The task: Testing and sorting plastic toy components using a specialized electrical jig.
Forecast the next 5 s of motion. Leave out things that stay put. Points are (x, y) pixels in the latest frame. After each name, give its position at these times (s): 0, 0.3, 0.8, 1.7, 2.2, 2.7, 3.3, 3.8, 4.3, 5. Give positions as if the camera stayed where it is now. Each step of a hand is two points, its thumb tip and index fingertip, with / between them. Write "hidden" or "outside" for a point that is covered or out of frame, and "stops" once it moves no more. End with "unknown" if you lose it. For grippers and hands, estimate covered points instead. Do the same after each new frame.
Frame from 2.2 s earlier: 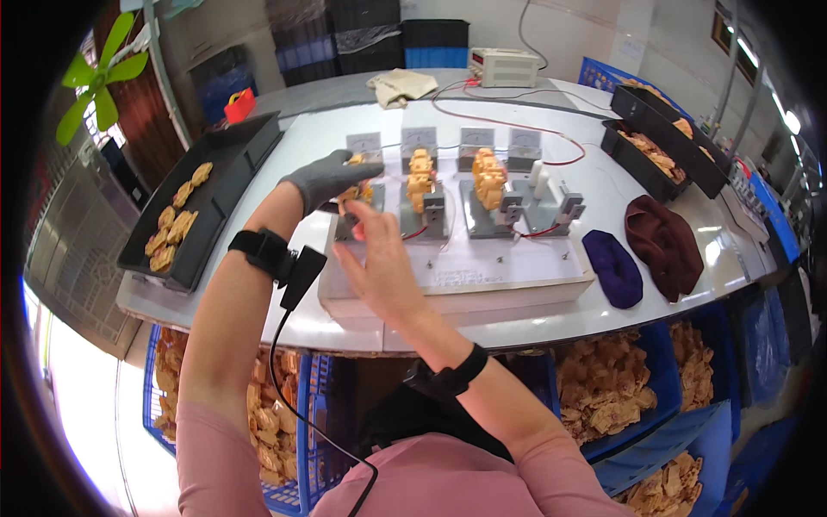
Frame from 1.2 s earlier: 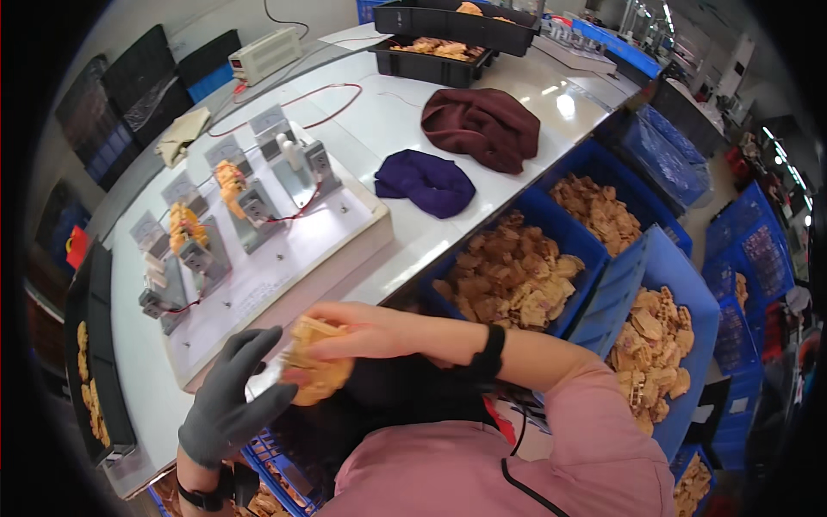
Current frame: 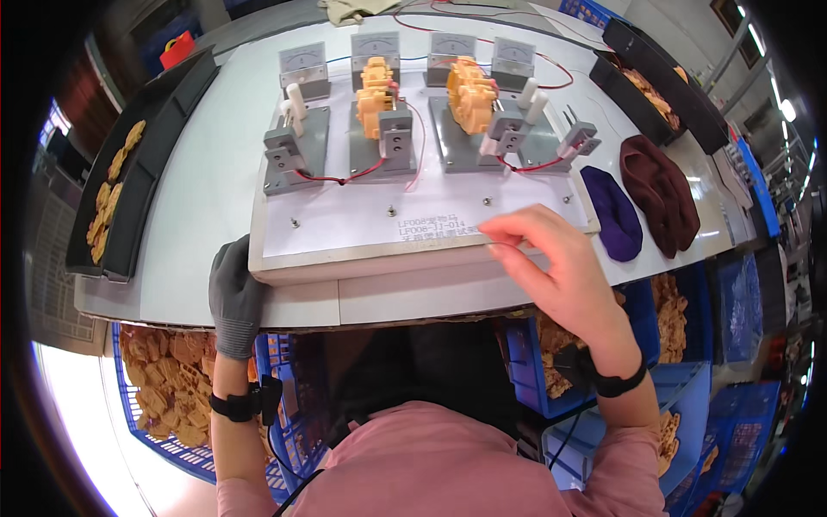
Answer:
yellow plastic toy gearbox: (376, 96) (376, 96) (376, 96) (376, 96) (376, 96) (376, 96) (392, 58) (538, 327) hidden hidden
left hand: (257, 263)/(253, 238) (259, 263)/(254, 240) (254, 264)/(256, 240) (253, 265)/(243, 242) (258, 264)/(250, 243) (245, 178)/(247, 133) (370, 76)/(392, 12) (448, 364)/(476, 288) (206, 266)/(198, 242) (218, 257)/(216, 240)
right hand: (498, 251)/(494, 232) (392, 213)/(395, 202) (394, 213)/(402, 206) (386, 214)/(395, 210) (390, 217)/(398, 214) (378, 186)/(400, 134) (393, 192)/(442, 120) (561, 332)/(558, 299) (682, 311)/(692, 305) (472, 199)/(479, 193)

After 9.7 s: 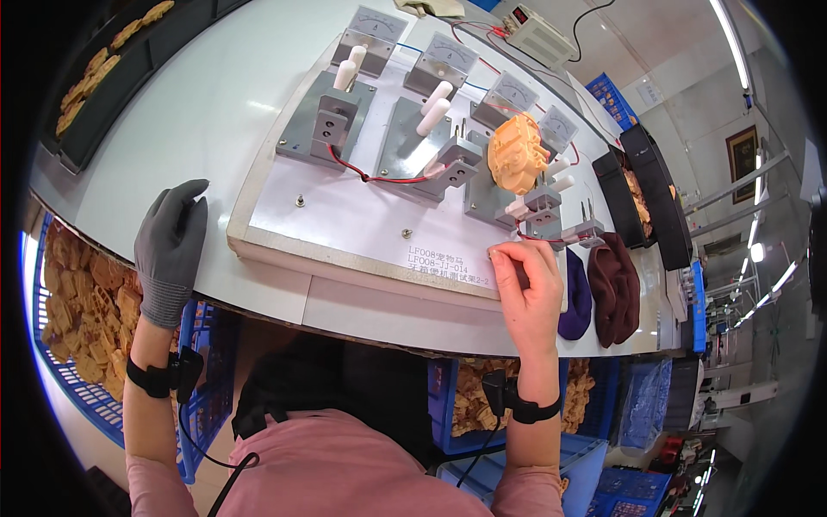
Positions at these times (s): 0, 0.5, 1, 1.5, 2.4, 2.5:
yellow plastic toy gearbox: (517, 153) (517, 153) (517, 153) (517, 153) (501, 343) (480, 365)
right hand: (495, 256)/(498, 252) (494, 257)/(499, 253) (497, 254)/(500, 250) (509, 227)/(539, 204) (473, 368)/(548, 314) (474, 404)/(488, 353)

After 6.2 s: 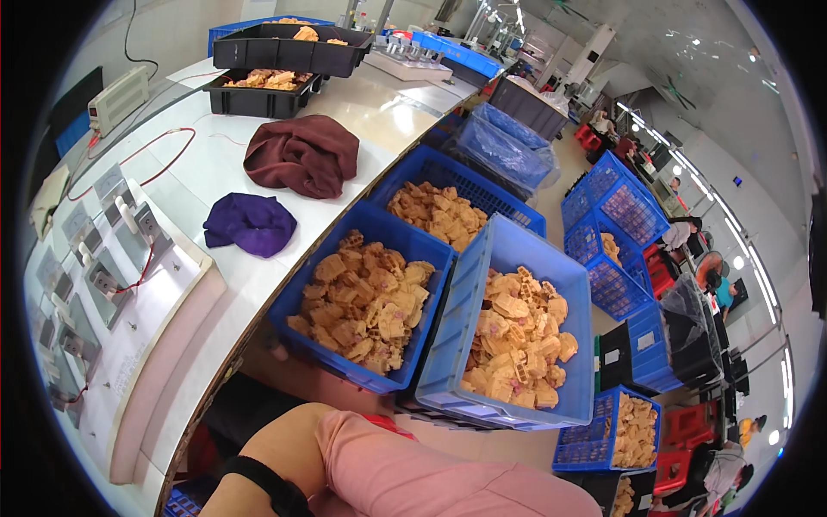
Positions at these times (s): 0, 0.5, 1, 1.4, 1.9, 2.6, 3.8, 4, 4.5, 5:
yellow plastic toy gearbox: hidden hidden hidden hidden hidden hidden (124, 444) (106, 449) hidden hidden

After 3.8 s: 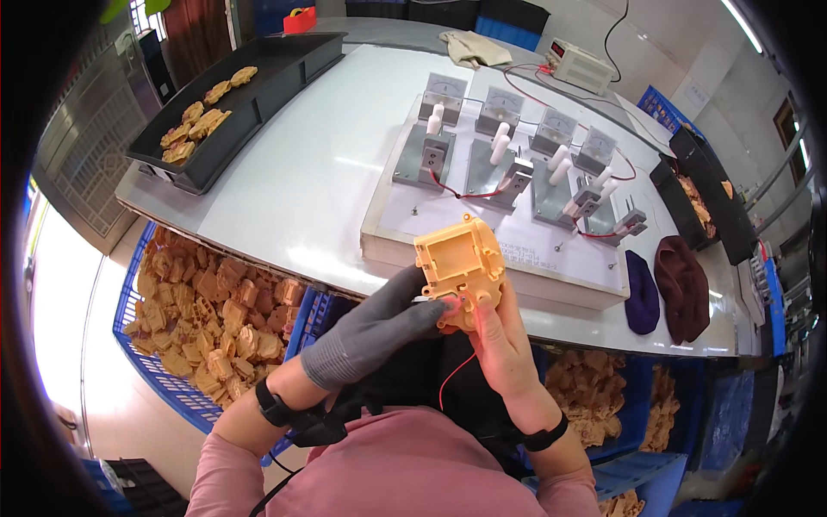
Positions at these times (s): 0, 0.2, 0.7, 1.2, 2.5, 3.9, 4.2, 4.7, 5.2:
yellow plastic toy gearbox: (460, 269) (446, 247) (372, 215) (357, 201) (442, 107) (433, 120) (433, 120) (433, 119) (424, 127)
left hand: (444, 299)/(446, 266) (429, 279)/(439, 248) (333, 199)/(390, 212) (311, 175)/(366, 192) (458, 106)/(431, 80) (262, 316)/(262, 306) (284, 374)/(266, 349) (281, 366)/(266, 341) (287, 363)/(276, 339)
right hand: (479, 298)/(470, 260) (466, 299)/(484, 247) (619, 269)/(598, 290) (523, 249)/(524, 232) (410, 200)/(424, 165) (418, 197)/(422, 194) (428, 193)/(431, 191) (432, 119)/(440, 104) (412, 140)/(418, 129)

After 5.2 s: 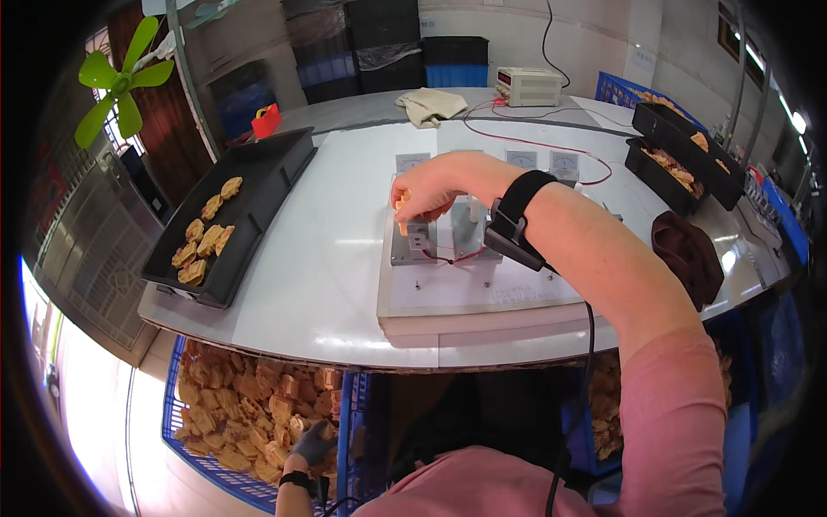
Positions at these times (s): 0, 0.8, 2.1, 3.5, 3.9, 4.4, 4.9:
yellow plastic toy gearbox: hidden hidden (476, 344) (469, 171) (475, 195) stops
left hand: (341, 441)/(325, 422) (325, 442)/(324, 424) (454, 324)/(451, 285) (482, 171)/(468, 137) (473, 228)/(492, 191) (316, 258)/(317, 251) (301, 289)/(300, 284)
right hand: (397, 223)/(400, 209) (508, 322)/(499, 308) (514, 333)/(497, 313) (495, 262)/(493, 242) (493, 264)/(490, 245) (484, 269)/(487, 266) (492, 290)/(495, 286)

